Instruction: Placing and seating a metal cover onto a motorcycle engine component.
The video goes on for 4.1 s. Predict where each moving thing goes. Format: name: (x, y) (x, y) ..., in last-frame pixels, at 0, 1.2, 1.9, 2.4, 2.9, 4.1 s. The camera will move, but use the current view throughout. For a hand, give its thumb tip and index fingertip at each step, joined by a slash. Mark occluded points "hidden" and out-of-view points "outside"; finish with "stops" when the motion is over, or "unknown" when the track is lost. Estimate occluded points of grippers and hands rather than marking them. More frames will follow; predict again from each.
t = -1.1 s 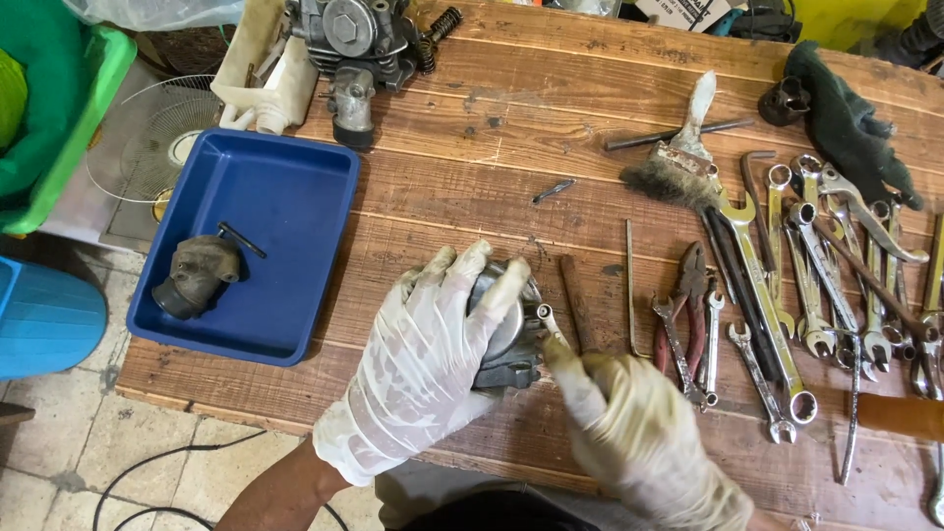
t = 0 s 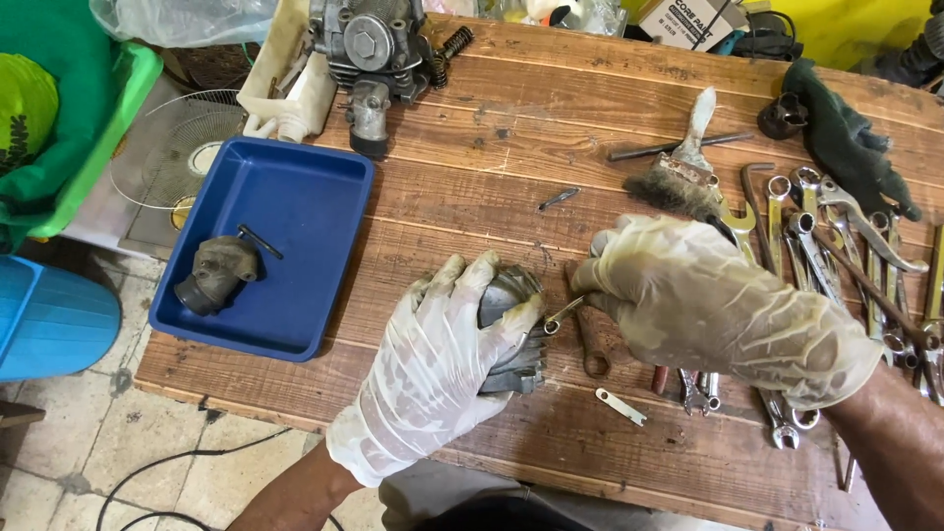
small metal ring wrench: (574, 305) (598, 320) (563, 308) (571, 345) (593, 317) (569, 304)
left hand: (506, 398)/(540, 297) (503, 403)/(536, 291) (506, 396)/(553, 326) (521, 392)/(551, 298) (502, 403)/(528, 289) (502, 396)/(557, 314)
right hand: (618, 289)/(573, 287) (650, 337)/(610, 310) (630, 274)/(593, 291) (591, 376)/(581, 345) (634, 311)/(605, 296) (631, 283)/(591, 285)

